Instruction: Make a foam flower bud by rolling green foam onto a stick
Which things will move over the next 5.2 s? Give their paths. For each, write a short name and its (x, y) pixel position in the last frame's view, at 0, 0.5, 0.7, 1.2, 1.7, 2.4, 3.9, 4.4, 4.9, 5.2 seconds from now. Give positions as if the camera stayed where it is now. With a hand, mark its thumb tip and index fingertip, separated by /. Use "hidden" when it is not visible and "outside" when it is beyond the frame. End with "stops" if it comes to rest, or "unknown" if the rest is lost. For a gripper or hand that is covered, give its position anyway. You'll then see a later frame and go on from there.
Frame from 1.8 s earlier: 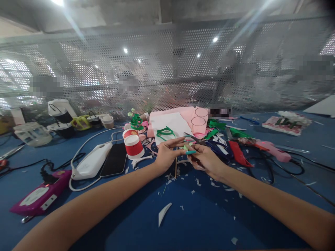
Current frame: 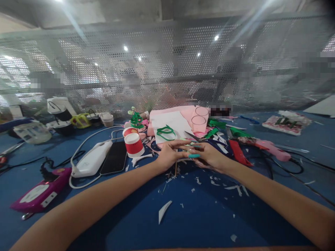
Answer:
left hand: (192, 157)/(192, 143) (190, 152)/(189, 140) (191, 154)/(190, 141) (190, 153)/(189, 140) (190, 153)/(189, 141) (190, 152)/(189, 141) (188, 142)/(186, 151) (189, 143)/(186, 153) (191, 146)/(187, 155) (191, 146)/(188, 155)
right hand: (189, 151)/(185, 153) (191, 145)/(192, 154) (190, 145)/(189, 154) (189, 145)/(186, 151) (189, 150)/(190, 156) (192, 143)/(190, 153) (190, 151)/(190, 147) (187, 156)/(189, 146) (189, 157)/(190, 151) (190, 154)/(192, 151)

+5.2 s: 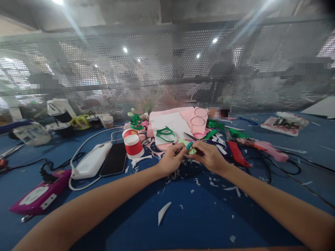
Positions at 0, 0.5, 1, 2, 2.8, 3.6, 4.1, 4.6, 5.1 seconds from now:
right hand: (189, 156)/(191, 152) (191, 150)/(191, 153) (191, 146)/(191, 152) (187, 147)/(193, 156) (187, 147)/(190, 157) (189, 144)/(192, 157) (190, 143)/(194, 159) (189, 144)/(193, 163) (189, 143)/(193, 158)

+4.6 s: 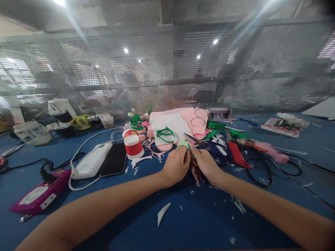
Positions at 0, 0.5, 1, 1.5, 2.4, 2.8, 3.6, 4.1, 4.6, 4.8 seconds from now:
right hand: (189, 145)/(193, 163) (189, 144)/(193, 159) (189, 144)/(195, 159) (191, 143)/(196, 158) (190, 145)/(194, 160) (190, 144)/(195, 159) stops

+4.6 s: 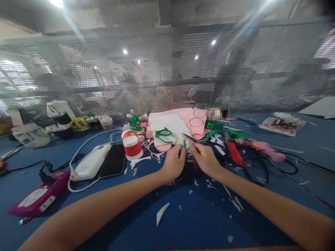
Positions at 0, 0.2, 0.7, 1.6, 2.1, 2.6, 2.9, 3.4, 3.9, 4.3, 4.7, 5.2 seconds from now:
left hand: (185, 147)/(186, 154) (185, 147)/(187, 153) (185, 147)/(186, 155) (190, 148)/(187, 156) (191, 149)/(188, 158) (191, 148)/(188, 157) (192, 149)/(186, 158) (192, 148)/(188, 159) stops
right hand: (188, 145)/(193, 157) (188, 145)/(194, 157) (188, 145)/(195, 157) (185, 155)/(189, 149) (186, 156)/(192, 156) (185, 154)/(188, 155) (186, 157)/(190, 157) (187, 157)/(189, 156) (188, 154)/(194, 158) stops

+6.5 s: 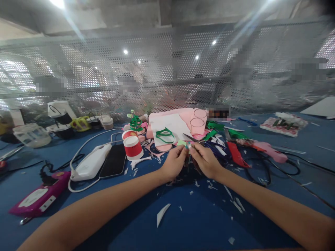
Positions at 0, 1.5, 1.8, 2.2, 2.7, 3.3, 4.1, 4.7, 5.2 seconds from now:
right hand: (190, 149)/(192, 156) (190, 150)/(191, 156) (192, 147)/(191, 154) (204, 140)/(196, 151) (189, 159)/(191, 150) (189, 159)/(188, 153) (190, 160)/(194, 155) (190, 161)/(195, 158) (187, 159)/(196, 161)

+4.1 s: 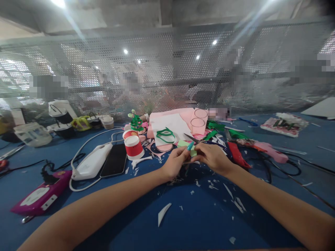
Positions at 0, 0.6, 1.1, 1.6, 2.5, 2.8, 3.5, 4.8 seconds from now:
right hand: (191, 160)/(195, 155) (191, 161)/(196, 157) (188, 159)/(197, 161) (190, 148)/(194, 158) (187, 160)/(191, 158) (189, 160)/(193, 158) (190, 160)/(197, 154) (188, 157)/(196, 166)

